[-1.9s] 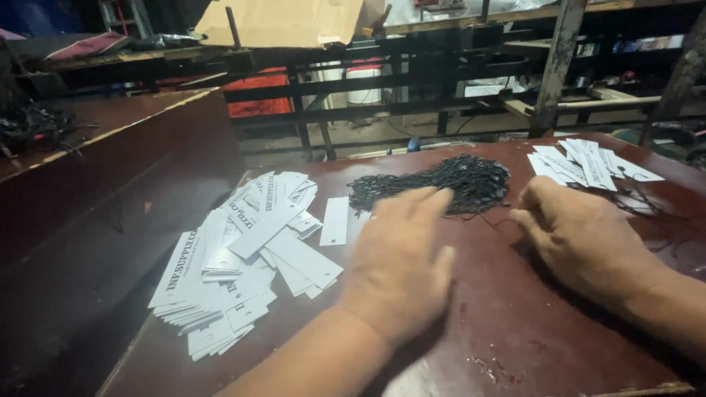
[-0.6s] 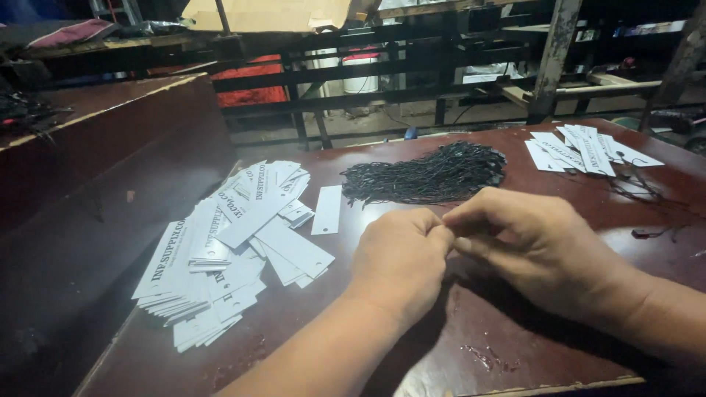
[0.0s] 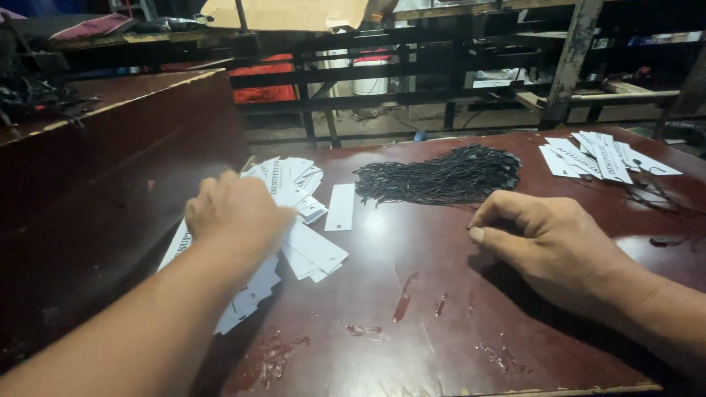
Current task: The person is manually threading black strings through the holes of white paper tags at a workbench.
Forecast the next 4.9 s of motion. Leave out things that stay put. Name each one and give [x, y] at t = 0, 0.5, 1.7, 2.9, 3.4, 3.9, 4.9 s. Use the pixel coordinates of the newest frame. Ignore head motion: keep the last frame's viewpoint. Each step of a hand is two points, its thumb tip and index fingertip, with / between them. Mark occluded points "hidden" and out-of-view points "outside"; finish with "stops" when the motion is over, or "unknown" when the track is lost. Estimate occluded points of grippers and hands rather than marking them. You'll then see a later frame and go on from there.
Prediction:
white paper tag: [330, 206] [378, 203] [479, 261] [510, 256] [537, 251] [522, 254] [609, 154]
black string: [469, 228] [476, 220] [490, 217] [489, 221] [489, 208] [439, 196] [632, 183]
left hand: [286, 210]/[260, 209] [375, 224]/[373, 190] [490, 237]/[496, 216] [480, 216]/[483, 223] [476, 210]/[472, 224] [335, 199]/[347, 188] [470, 252]/[473, 262]
right hand: [473, 234]/[479, 247] [481, 225]/[482, 241] [500, 221]/[494, 236] [482, 217]/[486, 228] [505, 194]/[501, 243] [487, 223]/[478, 233] [638, 97]/[602, 110]

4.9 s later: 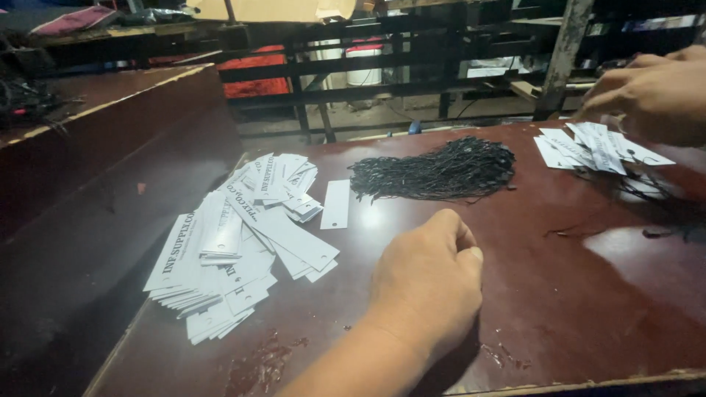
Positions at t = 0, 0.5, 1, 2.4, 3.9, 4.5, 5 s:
white paper tag: hidden hidden hidden hidden hidden [265, 164] [339, 156]
black string: hidden hidden hidden [475, 201] [461, 226] [464, 230] [467, 227]
left hand: [466, 252]/[469, 262] [428, 226]/[426, 230] [391, 229]/[369, 230] [393, 196]/[386, 203] [296, 177]/[250, 177] [251, 199]/[249, 201] [304, 180]/[320, 165]
right hand: [634, 89]/[597, 102] [514, 228]/[499, 212] [520, 200]/[512, 193] [535, 193]/[537, 192] [459, 210]/[465, 225] [462, 214]/[466, 229] [470, 202]/[473, 212]

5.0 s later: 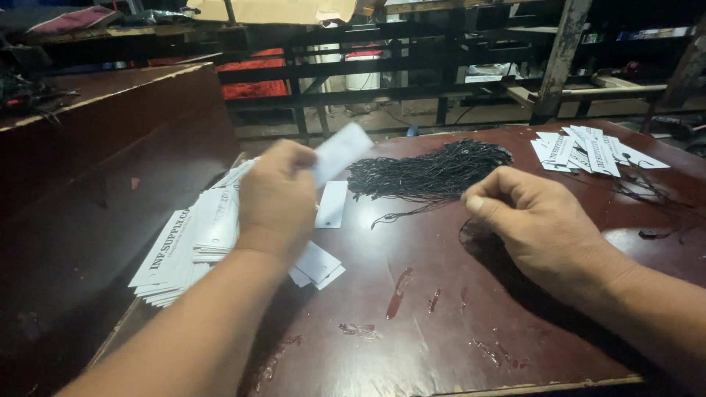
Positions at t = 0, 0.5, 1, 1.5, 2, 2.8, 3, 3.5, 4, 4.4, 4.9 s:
white paper tag: [338, 154] [457, 208] [476, 191] [422, 179] [472, 243] [517, 274] [504, 252] [583, 205] [575, 150] stops
black string: [466, 226] [486, 228] [490, 228] [485, 247] [479, 233] [460, 206] [430, 208] [442, 194] hidden hidden hidden
left hand: [301, 178]/[318, 164] [456, 169]/[446, 169] [485, 191]/[466, 168] [413, 152]/[397, 134] [477, 208]/[486, 199] [452, 207]/[445, 216] [373, 186]/[380, 198] [318, 198]/[333, 203] [400, 209]/[396, 217] [383, 214]/[386, 218] [399, 229]/[391, 233]
right hand: [468, 201]/[471, 212] [479, 194]/[484, 211] [488, 187]/[496, 202] [477, 192]/[484, 203] [474, 204]/[472, 208] [475, 201]/[458, 229] [476, 205]/[489, 225] [570, 199]/[552, 205] [608, 127]/[567, 121] [528, 191]/[514, 180] [520, 193]/[511, 190]

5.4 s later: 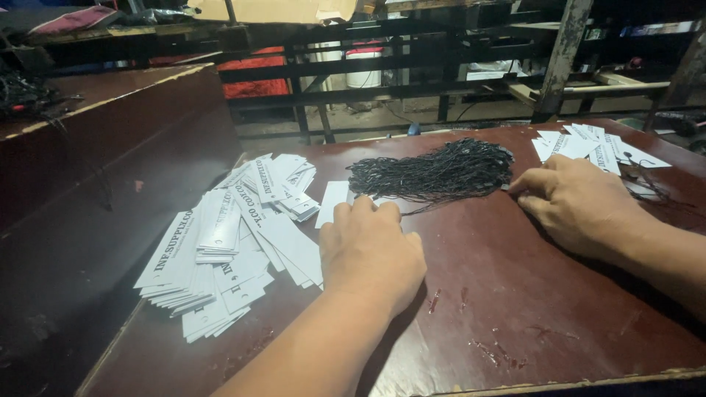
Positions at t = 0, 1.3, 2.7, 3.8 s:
black string: hidden [483, 188] [489, 232] [468, 248]
left hand: [404, 231]/[395, 231] [404, 231]/[395, 231] [419, 231]/[415, 244] [367, 224]/[381, 230]
right hand: [518, 193]/[512, 191] [553, 160]/[556, 173] [558, 227]/[549, 226] [623, 257]/[616, 255]

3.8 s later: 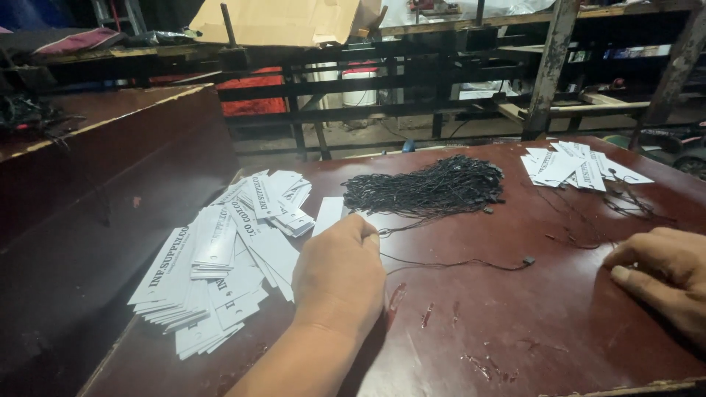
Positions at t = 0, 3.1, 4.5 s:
left hand: [362, 239]/[376, 245] [360, 244]/[372, 247] [356, 255]/[374, 258]
right hand: [613, 272]/[607, 269] [650, 228]/[640, 214] [563, 190]/[563, 186]

